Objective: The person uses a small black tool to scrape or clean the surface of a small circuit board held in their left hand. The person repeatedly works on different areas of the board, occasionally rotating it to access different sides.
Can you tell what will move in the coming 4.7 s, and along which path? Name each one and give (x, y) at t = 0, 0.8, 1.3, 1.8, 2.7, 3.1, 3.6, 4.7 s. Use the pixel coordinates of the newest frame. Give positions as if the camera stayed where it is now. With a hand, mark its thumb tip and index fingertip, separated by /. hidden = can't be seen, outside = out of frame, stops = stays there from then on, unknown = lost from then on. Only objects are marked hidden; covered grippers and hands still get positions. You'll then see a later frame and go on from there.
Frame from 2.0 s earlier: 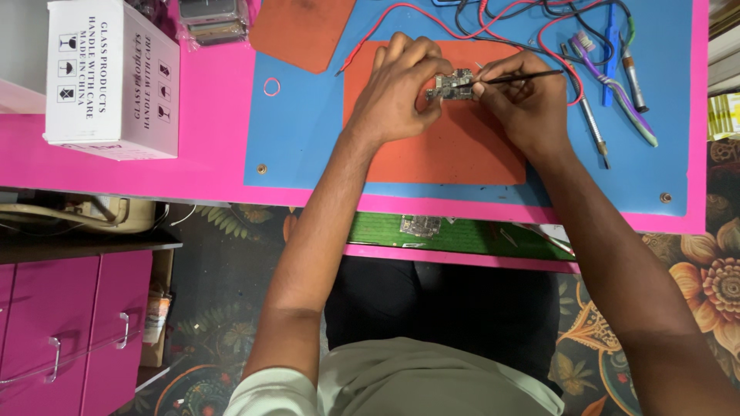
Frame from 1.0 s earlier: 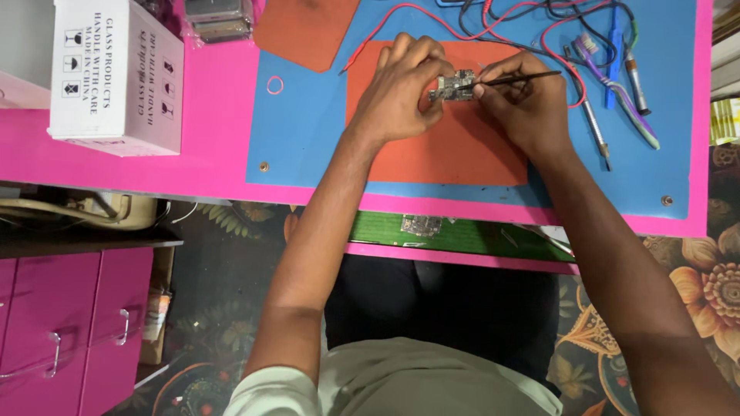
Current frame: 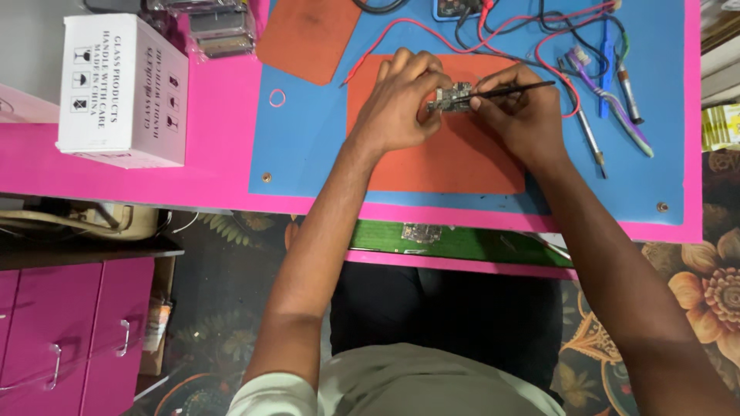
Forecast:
small circuit board: (453, 98) (448, 120) (450, 114) (459, 107) (455, 107) (458, 106) (455, 102) (449, 104)
thin black tool: (505, 91) (490, 119) (501, 113) (518, 101) (504, 98) (506, 97) (518, 93) (511, 94)
left hand: (428, 116)/(444, 91) (428, 139)/(444, 109) (430, 135)/(444, 105) (437, 129)/(452, 94) (434, 125)/(453, 96) (433, 125)/(452, 101) (440, 123)/(451, 94) (431, 123)/(458, 79)
right hand: (475, 103)/(487, 88) (470, 130)/(476, 116) (473, 123)/(481, 114) (487, 108)/(496, 98) (477, 108)/(486, 97) (480, 107)/(488, 96) (488, 98)/(499, 91) (483, 101)/(494, 89)

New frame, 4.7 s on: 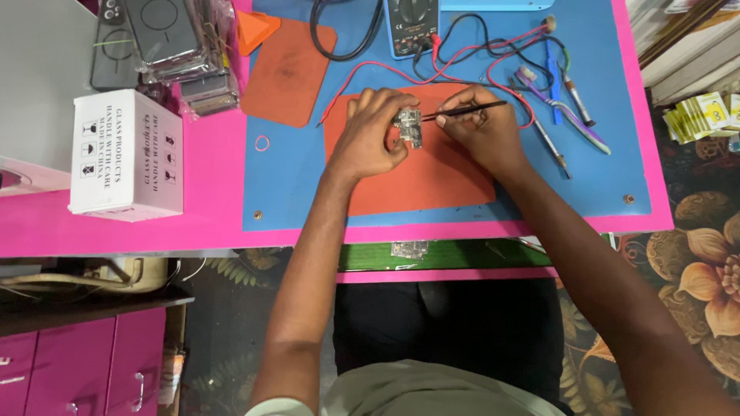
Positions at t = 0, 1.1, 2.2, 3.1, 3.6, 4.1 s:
left hand: (397, 144)/(414, 103) (400, 148)/(417, 100) (399, 150)/(417, 102) (388, 124)/(406, 96) (396, 136)/(417, 104) (395, 136)/(416, 103)
right hand: (442, 120)/(449, 108) (447, 118)/(456, 109) (441, 128)/(449, 119) (435, 134)/(442, 125) stops

